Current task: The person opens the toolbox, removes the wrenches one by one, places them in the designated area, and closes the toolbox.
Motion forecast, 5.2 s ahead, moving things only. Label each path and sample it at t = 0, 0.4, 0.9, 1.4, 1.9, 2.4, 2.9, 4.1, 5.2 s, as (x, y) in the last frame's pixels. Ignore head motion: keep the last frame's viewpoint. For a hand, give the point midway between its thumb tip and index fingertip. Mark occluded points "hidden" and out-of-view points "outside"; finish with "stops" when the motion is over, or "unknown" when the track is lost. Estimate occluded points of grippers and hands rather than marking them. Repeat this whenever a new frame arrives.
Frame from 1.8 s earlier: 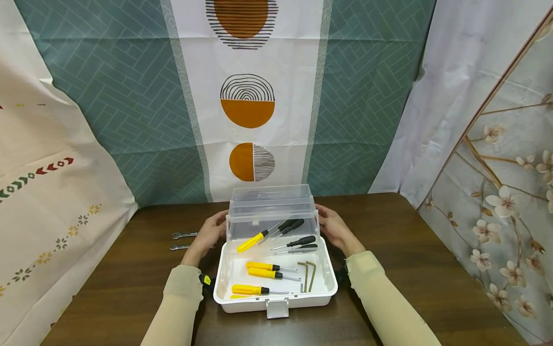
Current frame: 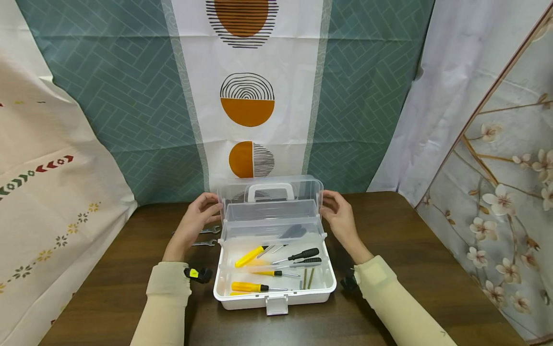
white plastic toolbox with clear lid: (274, 243) (273, 243) (273, 245) (273, 246) (274, 247) (273, 248) (272, 251) (273, 254) (273, 258)
left hand: (218, 204) (217, 205) (213, 206) (231, 201) (249, 206) (250, 211) (248, 218) (246, 222) (245, 237)
right hand: (318, 202) (319, 204) (321, 209) (322, 211) (325, 215) (327, 200) (304, 200) (306, 208) (308, 226)

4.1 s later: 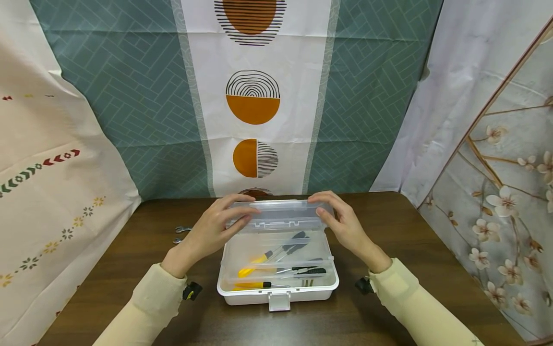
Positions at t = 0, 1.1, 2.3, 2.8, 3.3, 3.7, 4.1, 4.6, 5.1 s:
white plastic toolbox with clear lid: (277, 251) (277, 255) (278, 258) stops
left hand: (251, 218) (250, 234) (253, 263) (254, 273) (254, 284) (255, 285) (269, 292) (285, 310) (288, 318)
right hand: (310, 206) (313, 224) (314, 255) (311, 264) (308, 275) stops

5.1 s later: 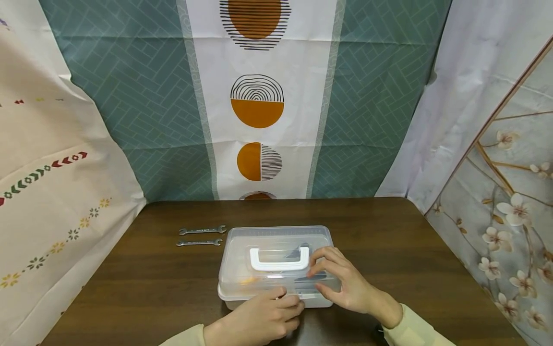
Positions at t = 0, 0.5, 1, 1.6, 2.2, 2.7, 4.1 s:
left hand: (289, 325) (288, 331) (291, 336) (288, 304) (288, 305) (287, 311) (287, 305)

